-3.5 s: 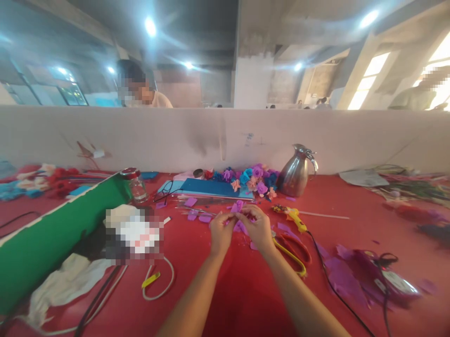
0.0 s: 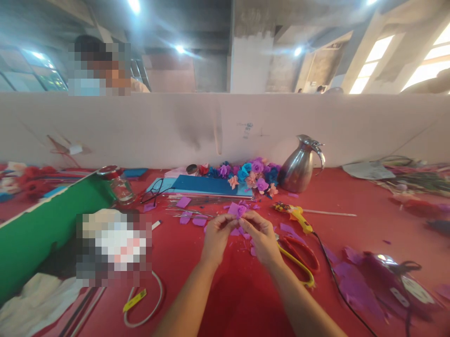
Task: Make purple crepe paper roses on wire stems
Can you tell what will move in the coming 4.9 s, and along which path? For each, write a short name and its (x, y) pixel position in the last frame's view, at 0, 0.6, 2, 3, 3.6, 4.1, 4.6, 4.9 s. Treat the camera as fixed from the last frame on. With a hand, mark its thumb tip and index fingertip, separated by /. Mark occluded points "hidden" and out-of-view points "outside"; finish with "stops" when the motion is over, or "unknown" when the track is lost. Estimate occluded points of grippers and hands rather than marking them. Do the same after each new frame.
purple crepe paper rose on wire stem: (237, 212) (191, 192) (202, 205) hidden (206, 205) (206, 206) (219, 217) hidden
purple crepe paper petal: hidden (212, 229) (216, 218) (216, 227) (217, 227) (215, 229) (226, 246) (225, 247)
left hand: (239, 221)/(239, 222) (194, 202)/(193, 204) (217, 217)/(213, 215) unknown
right hand: (242, 221)/(242, 219) (230, 232)/(224, 231) (224, 222)/(221, 223) (224, 229)/(220, 232) (226, 216)/(226, 217) (277, 206)/(275, 208) unknown

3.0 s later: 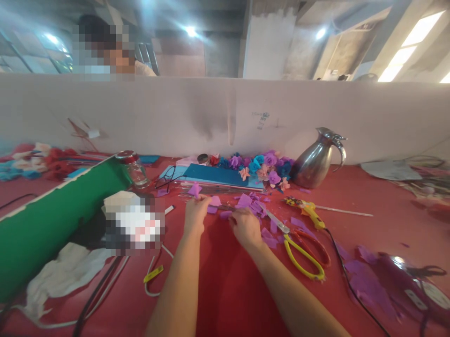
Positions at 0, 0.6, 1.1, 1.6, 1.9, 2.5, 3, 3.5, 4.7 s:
purple crepe paper rose on wire stem: hidden (218, 193) (218, 194) (230, 206) hidden hidden hidden hidden hidden
yellow hot glue gun: (309, 211) (309, 211) (309, 211) (309, 211) (307, 215) (270, 235) (264, 237) (265, 232) (306, 203)
purple crepe paper petal: (226, 214) (229, 214) (227, 216) (237, 233) (234, 234) (234, 235) (233, 234) (233, 232) (239, 227)
right hand: (234, 217)/(230, 219) (238, 205)/(238, 206) (289, 199)/(287, 201) unknown

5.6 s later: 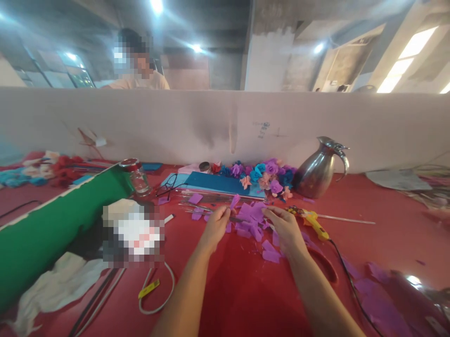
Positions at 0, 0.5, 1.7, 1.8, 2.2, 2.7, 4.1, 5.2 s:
purple crepe paper rose on wire stem: (235, 201) (247, 207) (253, 210) (253, 211) (254, 211) (252, 209) stops
left hand: (233, 207)/(235, 216) (248, 215)/(244, 219) unknown
right hand: (262, 210)/(261, 212) (263, 210)/(261, 214) (262, 210)/(258, 215) (262, 210)/(258, 215) (263, 214)/(260, 209) (255, 216)/(254, 215) (254, 218)/(253, 214) (254, 218)/(250, 217)

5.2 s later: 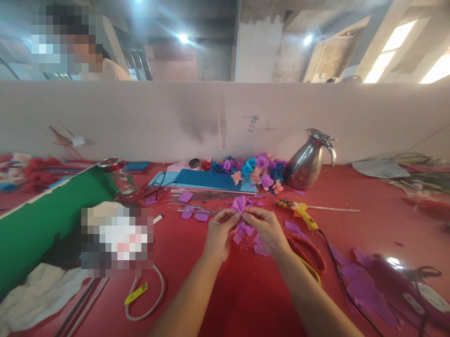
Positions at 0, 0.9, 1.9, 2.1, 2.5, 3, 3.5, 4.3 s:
left hand: (243, 216)/(238, 216) (238, 214)/(237, 214) (234, 213)/(236, 210) (232, 212)/(234, 210) (232, 214)/(235, 212) stops

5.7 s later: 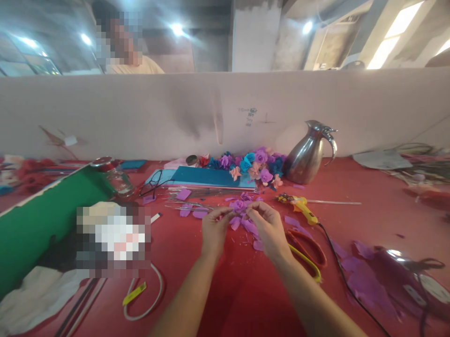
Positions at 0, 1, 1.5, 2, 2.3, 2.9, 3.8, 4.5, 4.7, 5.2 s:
purple crepe paper rose on wire stem: (239, 207) (241, 207) (240, 207) (238, 208) (240, 208) (240, 207) (229, 201) (232, 205) (235, 210) (237, 211)
left hand: (235, 213)/(235, 209) (233, 212)/(236, 210) (235, 213)/(236, 209) (230, 215)/(232, 210) (230, 215)/(234, 210) (231, 211)/(237, 210) (225, 206)/(227, 206) (228, 209)/(231, 209) (229, 212)/(233, 212) (232, 213)/(237, 217)
right hand: (247, 209)/(247, 214) (250, 211)/(248, 215) (248, 210)/(248, 215) (246, 210)/(245, 210) (248, 211)/(249, 216) (248, 213)/(248, 217) (244, 218)/(237, 216) (247, 213)/(239, 211) (251, 206)/(244, 206) (247, 211)/(242, 214)

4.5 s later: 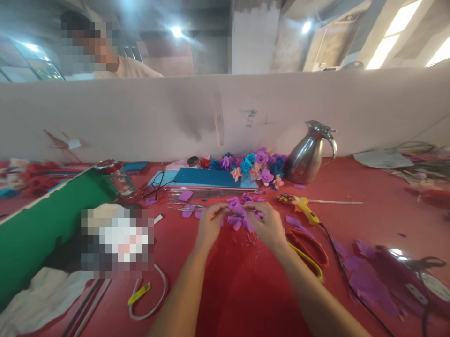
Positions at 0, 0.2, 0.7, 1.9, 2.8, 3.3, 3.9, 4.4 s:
purple crepe paper rose on wire stem: (234, 205) (237, 211) (239, 211) (240, 210) (241, 204) (239, 205) (243, 202) (237, 205)
left hand: (230, 209)/(234, 209) (231, 212)/(235, 212) (235, 213)/(239, 217) (235, 213)/(236, 219) (240, 214)/(239, 209) (241, 215)/(239, 210) (237, 212)/(238, 206) (237, 212)/(236, 210)
right hand: (249, 213)/(241, 211) (253, 206)/(246, 206) (249, 211)/(244, 214) (250, 212)/(246, 214) (240, 213)/(242, 211) (239, 213)/(242, 215) (242, 210)/(241, 207) (237, 215)/(239, 212)

